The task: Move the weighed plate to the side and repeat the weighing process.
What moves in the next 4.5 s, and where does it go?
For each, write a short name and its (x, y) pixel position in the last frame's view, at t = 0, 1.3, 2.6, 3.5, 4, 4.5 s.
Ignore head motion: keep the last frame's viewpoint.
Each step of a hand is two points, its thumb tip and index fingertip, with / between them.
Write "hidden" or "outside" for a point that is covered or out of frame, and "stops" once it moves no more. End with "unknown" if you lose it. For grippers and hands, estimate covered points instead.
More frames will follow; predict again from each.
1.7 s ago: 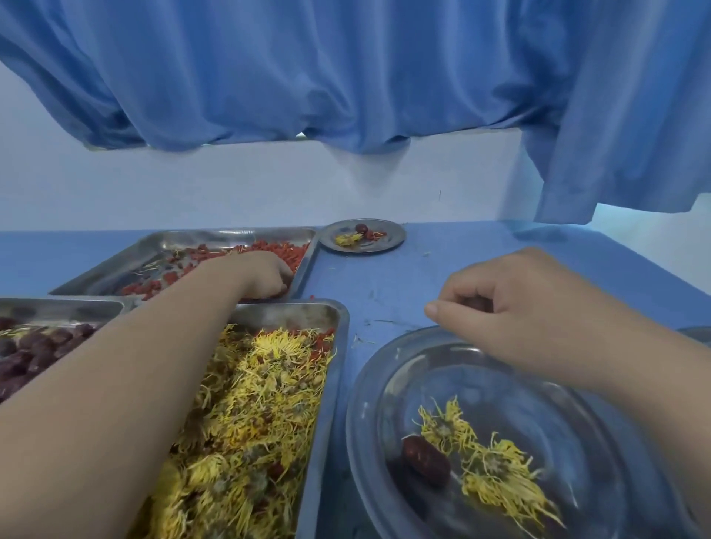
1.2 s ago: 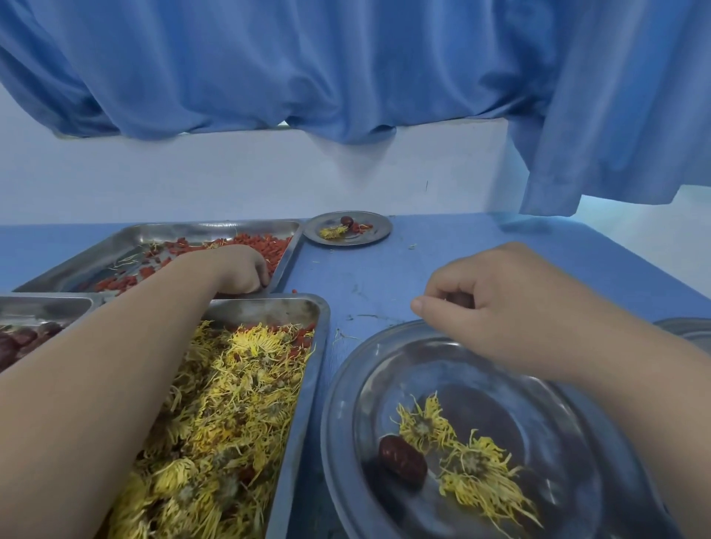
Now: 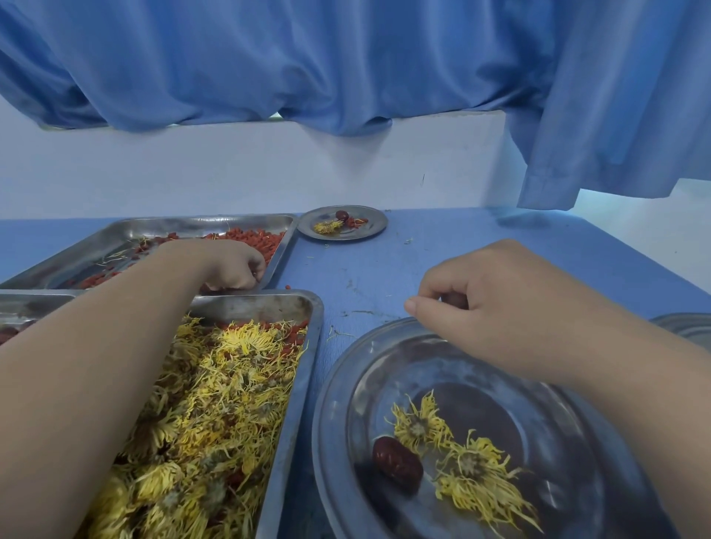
round steel plate: (472, 436) (472, 436) (472, 436) (472, 436) (468, 442) (472, 390)
pinch of goji berries: hidden (238, 255) (465, 382) (465, 387) (465, 387) (459, 344)
left hand: (242, 284)/(252, 287) (233, 259)/(241, 252) (456, 338)/(482, 331) (325, 259)/(394, 316) (209, 311)/(309, 350) (144, 294)/(277, 328)
right hand: (403, 296)/(437, 325) (417, 287)/(456, 320) (630, 191)/(655, 260) (648, 479)/(691, 513) (617, 476)/(650, 499) (622, 433)/(636, 439)

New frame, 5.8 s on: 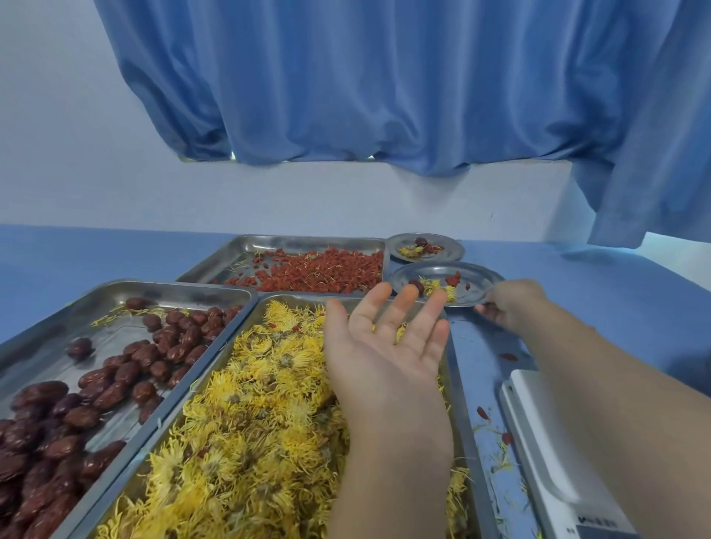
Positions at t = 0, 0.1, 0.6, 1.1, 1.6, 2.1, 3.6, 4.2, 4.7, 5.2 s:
round steel plate: outside outside outside outside outside outside (629, 406) (627, 432) (654, 438) (654, 438)
left hand: (337, 289)/(398, 279) (338, 289)/(399, 278) (342, 288)/(401, 276) (406, 274)/(448, 279) (539, 321)/(555, 336) (533, 330)/(552, 347) (463, 316)/(468, 311) (471, 320)/(476, 314) (477, 324)/(482, 319) (477, 325)/(487, 321)
right hand: (483, 296)/(489, 290) (483, 298)/(487, 293) (479, 308)/(479, 295) (490, 297)/(478, 293) outside outside outside outside outside outside

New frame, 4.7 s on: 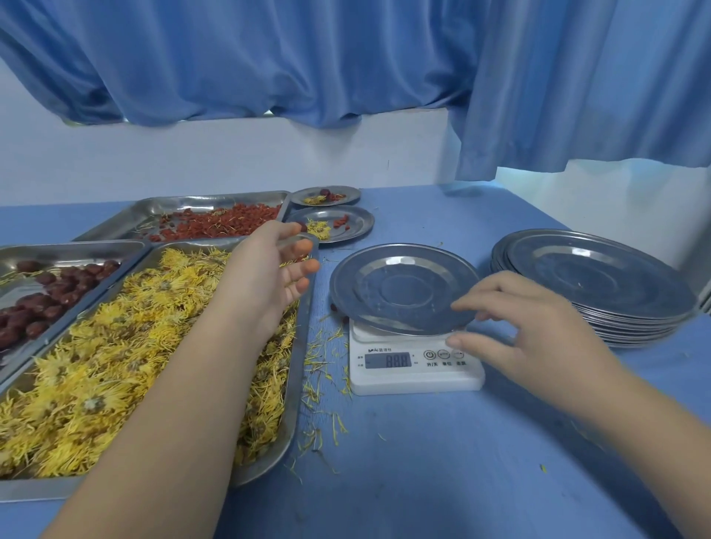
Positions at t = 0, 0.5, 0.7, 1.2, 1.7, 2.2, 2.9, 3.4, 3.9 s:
left hand: (294, 228)/(302, 226) (295, 229)/(306, 227) (296, 229)/(307, 228) (302, 230)/(310, 228) (303, 229)/(312, 228) (275, 207)/(286, 207) (197, 241)/(210, 244) (197, 236)/(210, 233) (220, 246)/(221, 243)
right hand: (451, 342)/(445, 316) (455, 392)/(455, 361) (457, 389)/(456, 355) (444, 385)/(458, 356) (451, 358)/(484, 363) (443, 356)/(475, 367) (425, 369)/(480, 379) (436, 353)/(489, 358) (439, 356)/(497, 364)

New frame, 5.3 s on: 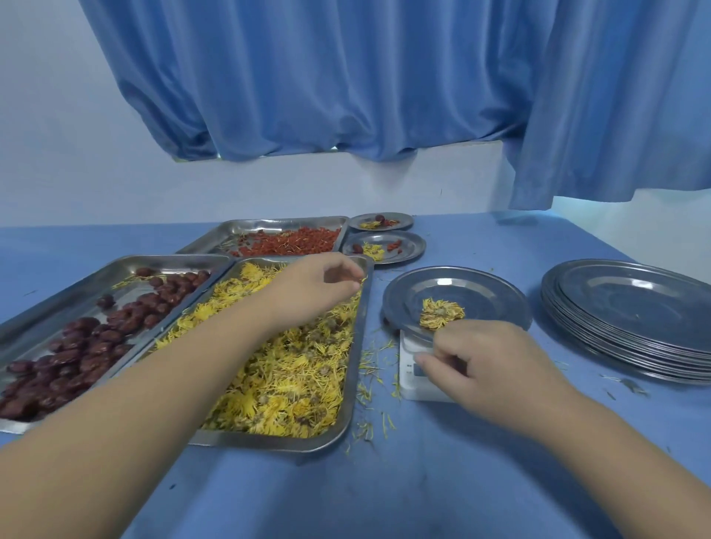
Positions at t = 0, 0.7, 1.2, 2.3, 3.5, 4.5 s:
dried red date: hidden hidden (149, 302) (406, 295) (416, 311) (416, 311)
left hand: (361, 281)/(367, 277) (154, 310)/(169, 310) (157, 313)/(156, 308) (416, 294)/(405, 285) (311, 238)/(315, 239) (327, 246)/(331, 245)
right hand: (422, 355)/(466, 373) (373, 365)/(415, 380) (368, 367)/(410, 381) (444, 286)/(474, 327) (417, 246)/(425, 256) (426, 240)/(432, 250)

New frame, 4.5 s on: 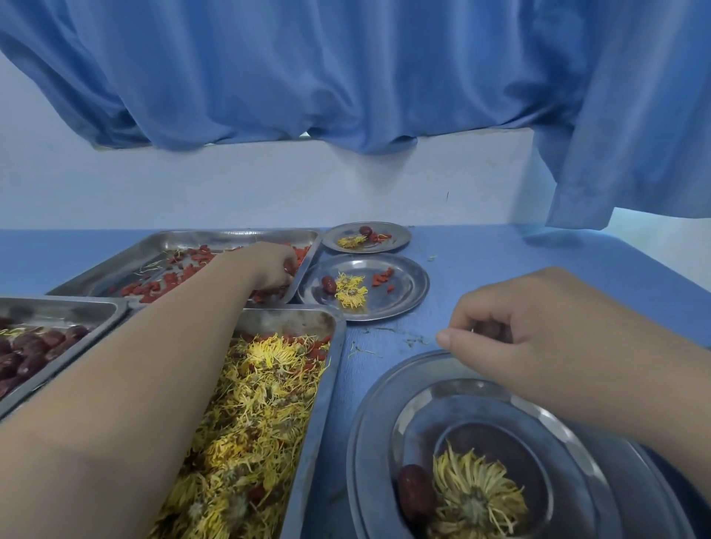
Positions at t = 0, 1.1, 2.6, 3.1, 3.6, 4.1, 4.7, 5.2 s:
pinch of goji berries: hidden hidden (327, 283) (459, 359) (451, 402) stops
left hand: (283, 276)/(291, 275) (240, 279)/(244, 280) (319, 289)/(333, 280) (465, 357)/(474, 348) (454, 351)/(466, 352) (468, 381)/(485, 347) (395, 350)/(411, 351) (305, 334)/(348, 354)
right hand: (440, 336)/(449, 345) (441, 337)/(467, 362) (499, 273)/(531, 312) (532, 258)/(549, 289) outside/(694, 321) outside outside outside

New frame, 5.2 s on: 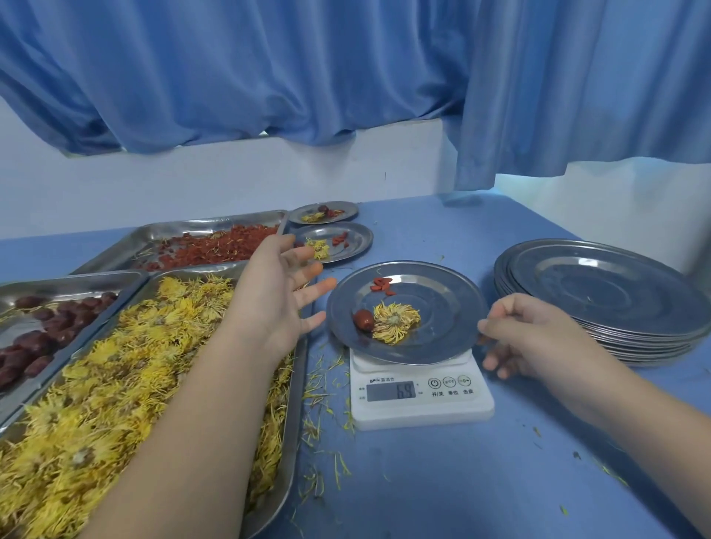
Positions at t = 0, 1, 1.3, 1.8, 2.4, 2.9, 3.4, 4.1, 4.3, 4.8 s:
round steel plate: (408, 311) (405, 194) (407, 216) (398, 209) (388, 201) (398, 204) stops
round steel plate: (609, 286) (609, 286) (609, 286) (609, 286) (609, 286) (609, 286) (609, 286) (590, 286) (593, 281) (437, 305)
dried yellow chrysanthemum: (394, 321) (391, 200) (398, 221) (389, 213) (379, 205) (388, 207) stops
dried red date: (363, 320) (373, 195) (382, 217) (376, 210) (370, 202) (379, 203) stops
pinch of goji berries: (382, 286) (397, 185) (405, 212) (400, 205) (396, 198) (406, 200) stops
left hand: (297, 237)/(321, 249) (210, 166)/(236, 157) (250, 187)/(280, 181) (260, 192)/(298, 188) (264, 185)/(304, 177) (341, 195)/(366, 188) (346, 231)/(374, 228) (367, 257)/(384, 253) (364, 256)/(378, 252) (315, 238)/(323, 233)
right hand: (476, 323)/(488, 326) (439, 214)/(435, 204) (436, 224)/(435, 213) unknown

